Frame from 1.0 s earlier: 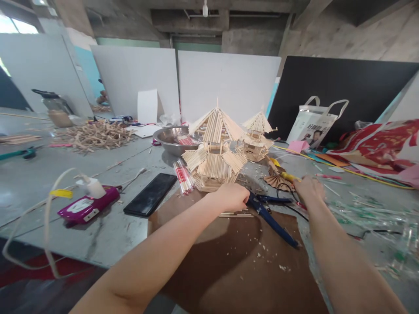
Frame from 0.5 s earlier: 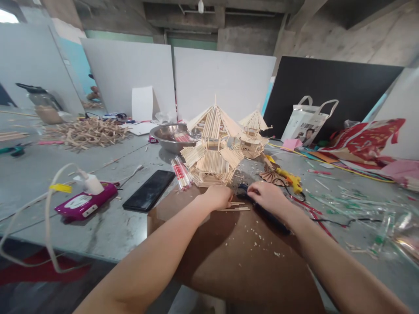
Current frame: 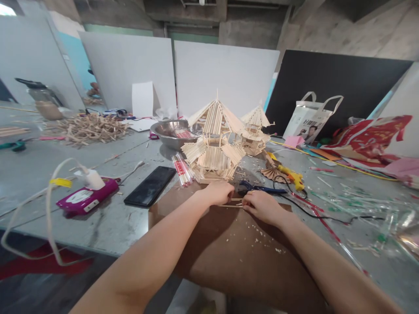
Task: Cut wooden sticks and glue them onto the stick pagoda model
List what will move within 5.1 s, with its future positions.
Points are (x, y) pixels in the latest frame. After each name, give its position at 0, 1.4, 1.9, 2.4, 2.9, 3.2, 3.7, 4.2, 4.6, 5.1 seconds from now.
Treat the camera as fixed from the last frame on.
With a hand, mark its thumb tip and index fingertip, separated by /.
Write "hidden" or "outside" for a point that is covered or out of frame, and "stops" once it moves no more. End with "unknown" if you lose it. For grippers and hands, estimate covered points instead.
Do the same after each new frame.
thin wooden stick: hidden (232, 199) (233, 193) (233, 196) (246, 189) (244, 162) (221, 137) (222, 136) stops
left hand: (228, 199)/(230, 200) (220, 200)/(221, 198) (222, 195)/(224, 195) (222, 194)/(223, 194) (241, 193)/(241, 195) (240, 171)/(239, 179) (223, 144)/(227, 148) (223, 140)/(225, 146) (222, 140)/(225, 142) (222, 139)/(226, 140)
right hand: (245, 207)/(244, 208) (242, 201)/(242, 204) (243, 200)/(242, 201) (244, 199)/(243, 200) (253, 182)/(249, 185) (262, 178)/(257, 179) (246, 193)/(245, 196) (245, 196)/(244, 200) stops

